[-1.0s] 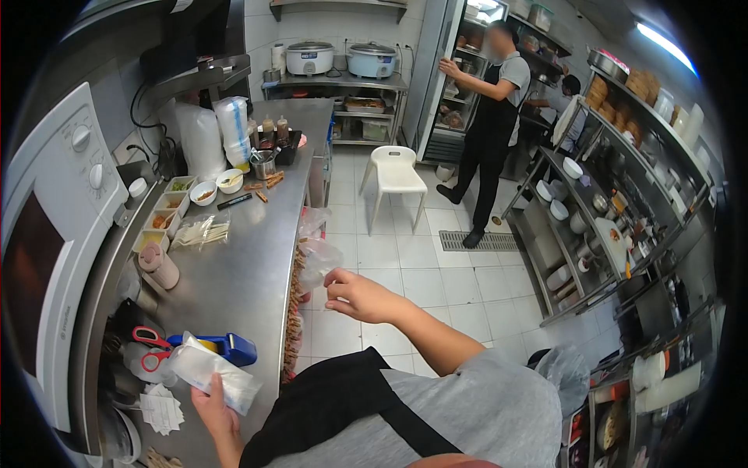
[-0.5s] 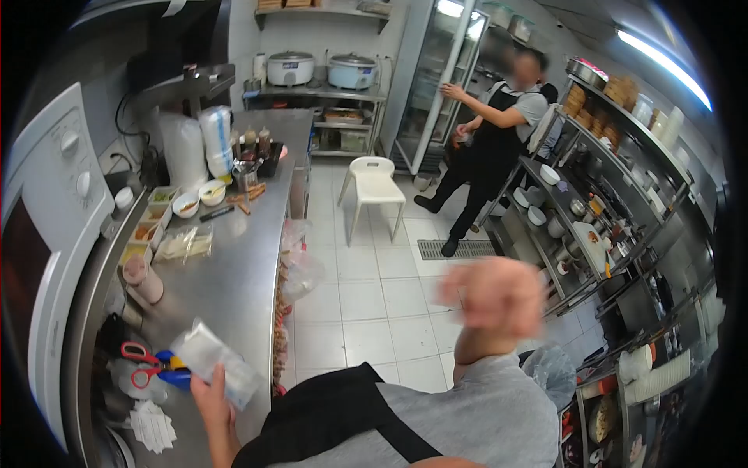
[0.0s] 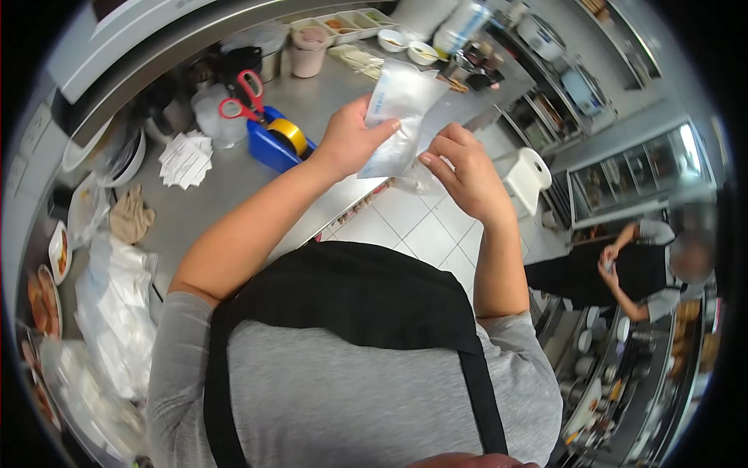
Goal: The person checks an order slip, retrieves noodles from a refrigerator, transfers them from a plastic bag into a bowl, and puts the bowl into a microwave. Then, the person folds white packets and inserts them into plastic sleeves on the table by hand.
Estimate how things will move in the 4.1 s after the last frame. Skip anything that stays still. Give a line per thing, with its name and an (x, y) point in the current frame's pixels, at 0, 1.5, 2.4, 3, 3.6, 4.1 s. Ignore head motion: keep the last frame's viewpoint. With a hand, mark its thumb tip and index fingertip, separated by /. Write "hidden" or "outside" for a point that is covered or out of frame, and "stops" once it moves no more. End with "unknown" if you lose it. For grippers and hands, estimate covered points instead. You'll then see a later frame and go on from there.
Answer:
white packet in clear plastic sleeve: (400, 117) (448, 185) (558, 199) (553, 177) (316, 250) (79, 437)
left hand: (398, 121)/(398, 106) (461, 189)/(469, 162) (553, 198)/(550, 175) (539, 159)/(532, 160) (318, 267)/(291, 233) unknown
right hand: (422, 162)/(434, 161) (459, 227)/(475, 214) (565, 212)/(564, 201) (571, 183)/(570, 180) (355, 204)/(339, 171) (200, 256)/(191, 244)

